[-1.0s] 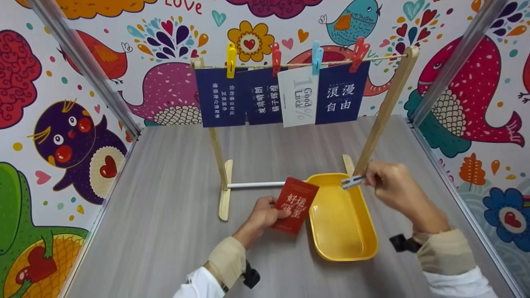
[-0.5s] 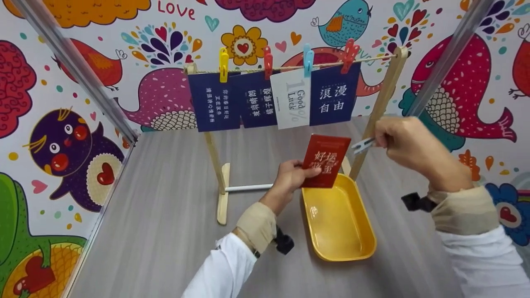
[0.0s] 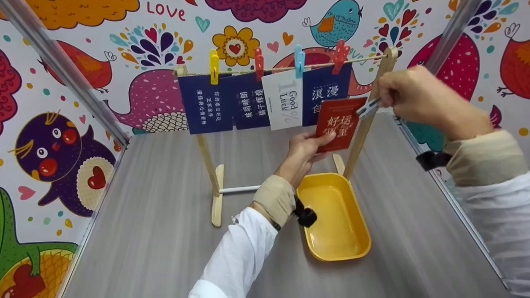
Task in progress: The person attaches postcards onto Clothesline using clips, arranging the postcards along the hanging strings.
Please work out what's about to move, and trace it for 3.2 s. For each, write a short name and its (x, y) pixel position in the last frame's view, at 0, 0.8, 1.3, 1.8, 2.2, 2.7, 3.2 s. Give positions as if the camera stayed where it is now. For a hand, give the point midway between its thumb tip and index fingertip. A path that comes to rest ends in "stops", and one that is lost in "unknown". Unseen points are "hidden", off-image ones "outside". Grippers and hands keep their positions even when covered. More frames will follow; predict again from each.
red postcard: (340, 124) (357, 94) (354, 90) (354, 89) (353, 91) (353, 93) (349, 96)
gray clothespin: (369, 108) (388, 45) (381, 45) (379, 50) (369, 57) (367, 52) hidden
left hand: (331, 137) (345, 109) (343, 106) (344, 105) (343, 107) (339, 111) (308, 120)
right hand: (384, 109) (403, 43) (390, 38) (381, 45) (370, 55) (363, 56) (351, 69)

